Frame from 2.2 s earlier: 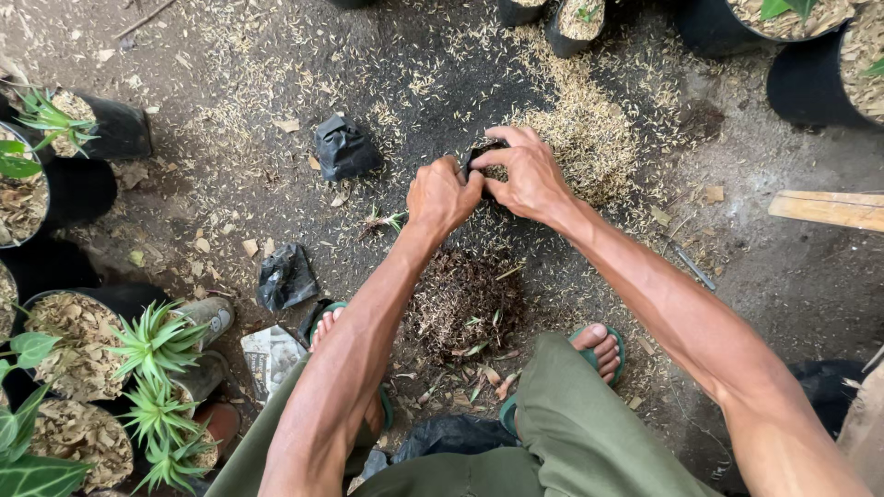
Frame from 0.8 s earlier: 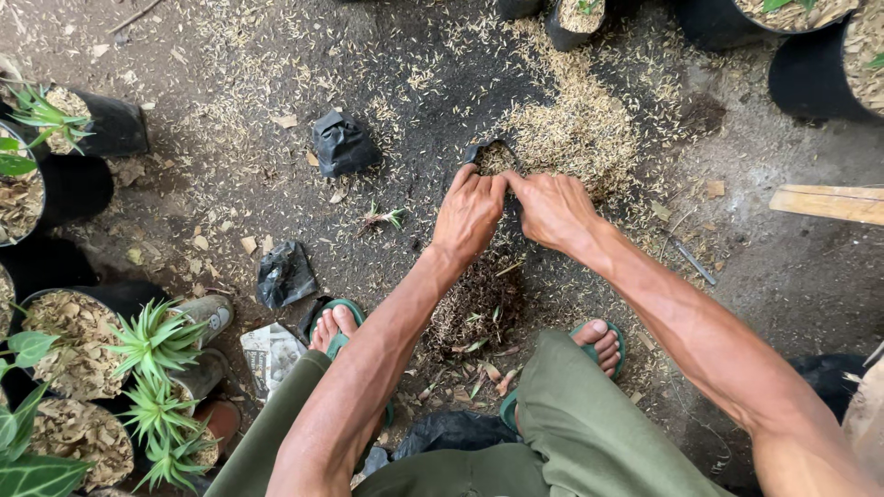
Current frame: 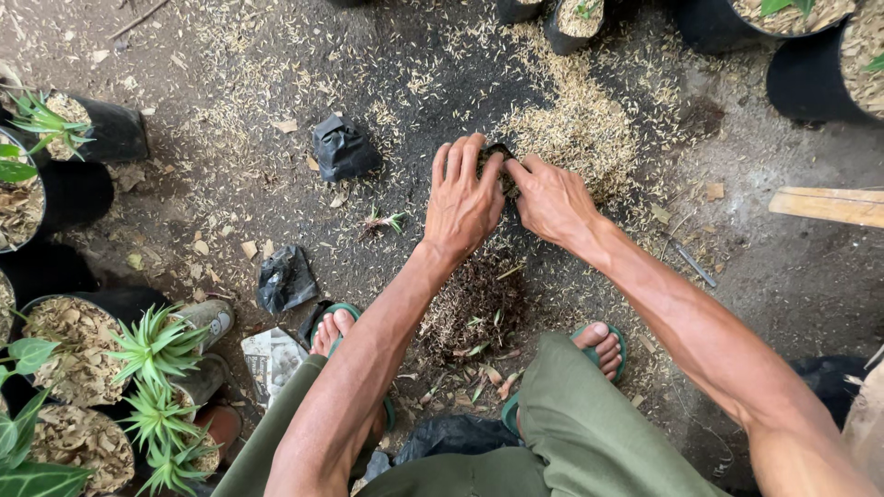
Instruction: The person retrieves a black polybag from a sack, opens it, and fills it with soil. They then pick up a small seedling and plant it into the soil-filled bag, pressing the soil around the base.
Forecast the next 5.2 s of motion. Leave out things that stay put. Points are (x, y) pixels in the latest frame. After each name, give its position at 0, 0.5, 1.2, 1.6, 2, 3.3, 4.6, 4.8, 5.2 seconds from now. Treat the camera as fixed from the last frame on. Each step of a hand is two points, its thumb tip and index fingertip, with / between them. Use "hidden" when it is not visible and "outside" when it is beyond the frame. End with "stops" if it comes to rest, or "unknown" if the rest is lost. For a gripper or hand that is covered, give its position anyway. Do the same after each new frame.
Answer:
small black polybag with potting mix: (496, 162) (499, 170) (499, 168) (497, 160) (501, 159) (475, 171) (491, 171) stops
left hand: (494, 185)/(494, 154) (481, 160)/(459, 151) (471, 169)/(464, 179) (476, 164)/(469, 172) (483, 166)/(461, 184) (441, 183)/(445, 198) (514, 214)/(482, 195) (507, 204)/(483, 179) (468, 188)/(461, 168)
right hand: (535, 190)/(515, 162) (503, 187)/(521, 196) (521, 165)/(534, 166) (495, 177)/(490, 165) (553, 161)/(550, 167) (527, 135)/(545, 94) (556, 191)/(589, 137) (578, 169)/(581, 140) (584, 158)/(581, 140)

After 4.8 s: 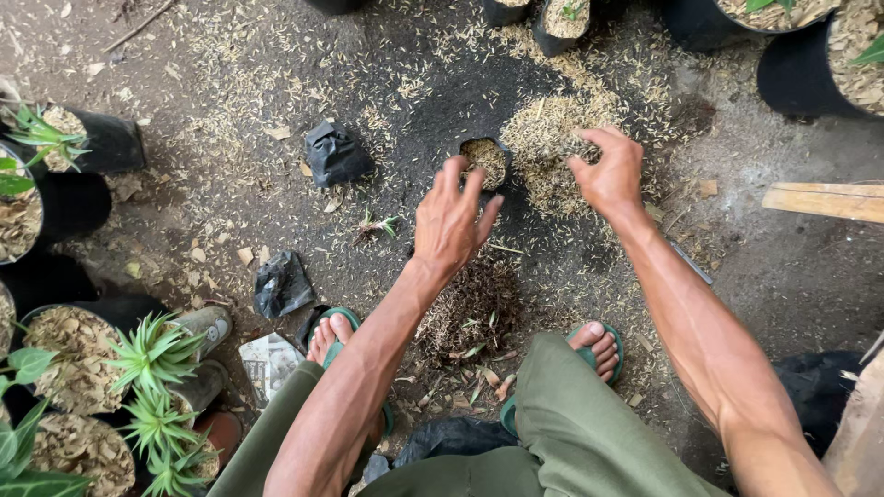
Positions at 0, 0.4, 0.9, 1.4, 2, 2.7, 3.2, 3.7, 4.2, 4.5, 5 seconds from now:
small black polybag with potting mix: (483, 163) (483, 163) (483, 163) (483, 163) (483, 163) (480, 165) (482, 164) (447, 155) (480, 185) (483, 179) (499, 177)
left hand: (499, 197)/(474, 173) (460, 182)/(452, 163) (459, 190)/(459, 162) (467, 199)/(467, 180) (493, 203)/(475, 192) (468, 191)/(466, 161) (453, 169)/(457, 185) (419, 162)/(420, 177) (448, 190)/(450, 205) (457, 168)/(453, 187) (508, 99)/(513, 39)
right hand: (570, 160)/(572, 130) (574, 147)/(570, 130) (500, 176)/(482, 152) (486, 177)/(483, 165) (572, 142)/(574, 125) (487, 174)/(485, 163) (507, 154)/(513, 152) (473, 207)/(476, 165) (570, 167)/(610, 134) (550, 113)/(573, 71) (562, 96)/(566, 70)

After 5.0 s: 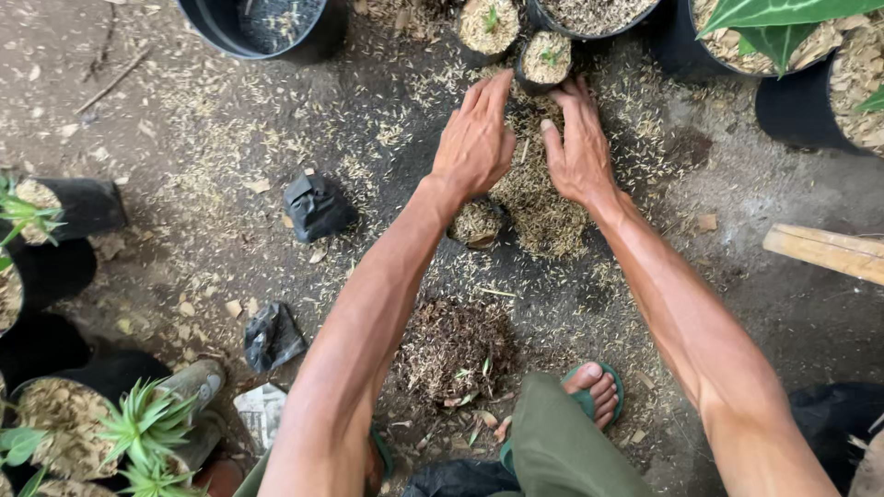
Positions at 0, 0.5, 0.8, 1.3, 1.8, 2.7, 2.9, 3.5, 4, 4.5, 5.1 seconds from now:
small green seedling: hidden hidden hidden (391, 263) (477, 221) (526, 167) (525, 173) (501, 148) (489, 163) (499, 180) (488, 172)
left hand: (499, 129)/(500, 71) (501, 123)/(524, 107) (507, 107)/(505, 86) (456, 134)/(444, 121) (476, 182)/(472, 166) (517, 152)/(521, 137) (513, 149)/(516, 142) (479, 131)/(485, 130) (480, 138)/(480, 135) (484, 159)/(490, 156) (472, 154)/(478, 152)
right hand: (552, 122)/(556, 96) (550, 172)/(539, 160) (532, 147)/(534, 145) (403, 265)/(407, 244) (483, 210)/(479, 198) (519, 164)/(534, 127) (520, 168)/(534, 128) (493, 435)/(468, 431) (569, 458)/(540, 450) (537, 183)/(551, 170) (503, 219)/(507, 209)

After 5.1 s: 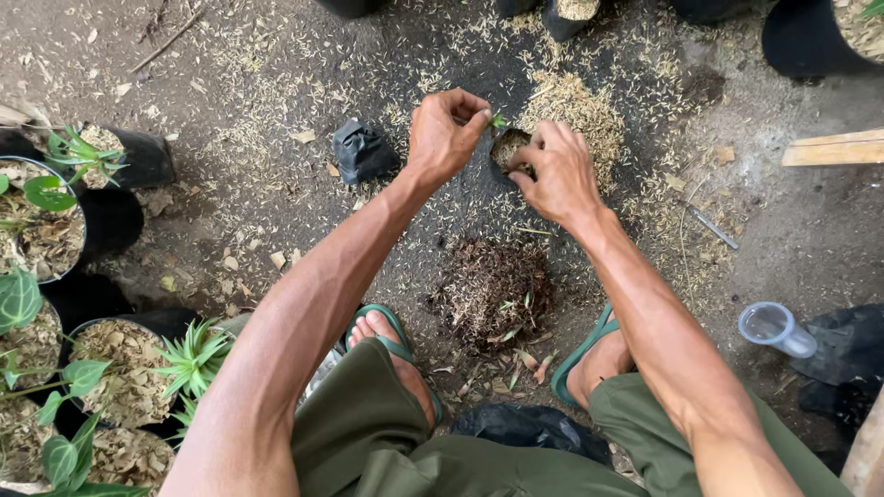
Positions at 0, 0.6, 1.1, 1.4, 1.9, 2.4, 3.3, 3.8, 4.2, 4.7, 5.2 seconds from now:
small green seedling: (497, 123) (504, 133) (499, 133) (495, 126) (490, 120) (487, 118) (522, 158) stops
left hand: (480, 113)/(486, 111) (491, 122)/(497, 119) (485, 122)/(488, 121) (479, 118)/(483, 119) (476, 110)/(479, 110) (469, 110)/(473, 111) (505, 147)/(516, 142) stops
right hand: (513, 181)/(517, 171) (537, 152)/(536, 148) (518, 166)/(515, 150) (524, 164)/(513, 149) (529, 161)/(516, 148) (528, 158)/(525, 142) (602, 130)/(594, 131) (589, 135)/(584, 131) (589, 136)/(583, 133) (549, 169)/(544, 153) (549, 166)/(541, 142)

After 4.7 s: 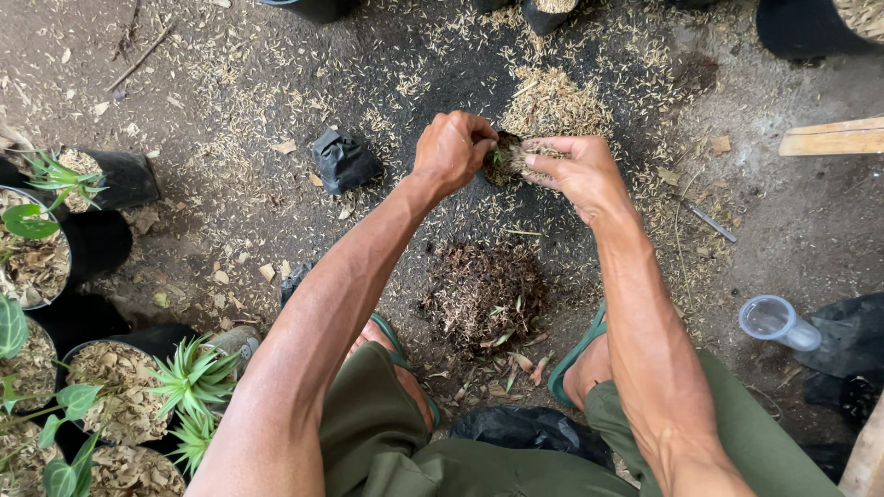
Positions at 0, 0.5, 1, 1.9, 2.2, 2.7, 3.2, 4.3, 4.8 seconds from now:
left hand: (485, 143)/(494, 139) (491, 142)/(497, 140) (486, 146)/(494, 144) (491, 155)/(483, 124) (485, 156)/(477, 115) (489, 155)/(482, 137) (491, 153)/(492, 139) (474, 150)/(483, 132) (477, 151)/(482, 126)
right hand: (532, 164)/(527, 147) (532, 160)/(523, 137) (546, 134)/(546, 116) (551, 149)/(547, 130) (528, 146)/(503, 132) (537, 147)/(500, 140) (538, 137)/(519, 135) (545, 141)/(537, 123) (528, 138)/(505, 122)

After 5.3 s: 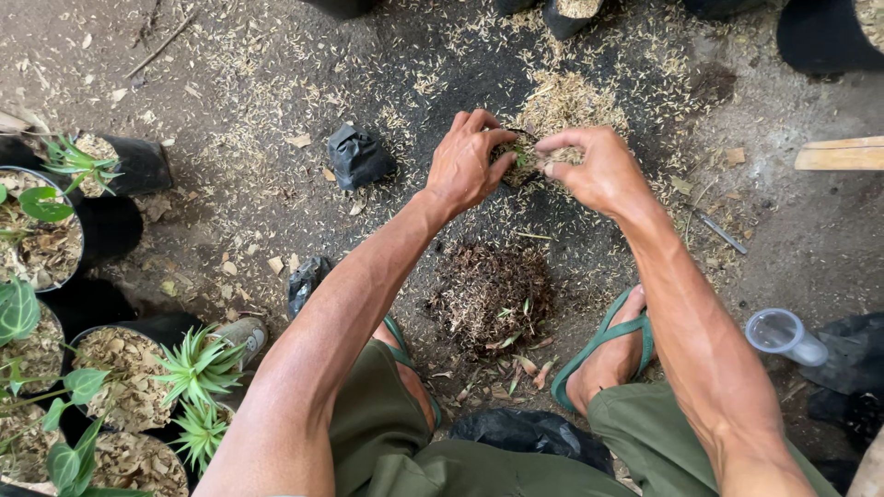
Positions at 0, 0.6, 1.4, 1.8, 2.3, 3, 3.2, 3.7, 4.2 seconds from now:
small black polybag with potting mix: (519, 160) (519, 159) (520, 159) (519, 160) (520, 161) (500, 134) (522, 146) stops
small green seedling: (521, 159) (521, 159) (521, 159) (521, 159) (521, 159) (501, 134) (524, 144) stops
left hand: (513, 160)/(510, 140) (508, 160)/(508, 139) (499, 162)/(508, 141) (499, 151)/(483, 149) (489, 148)/(488, 157) (465, 141)/(468, 152) (498, 172)/(498, 179) (495, 161)/(478, 157) (513, 163)/(505, 143)
right hand: (547, 174)/(537, 154) (558, 170)/(542, 162) (553, 176)/(540, 169) (564, 192)/(550, 189) (531, 213)/(523, 208) (548, 137)/(540, 122) (553, 151)/(547, 139) (544, 150)/(549, 162) (582, 150)/(599, 127)

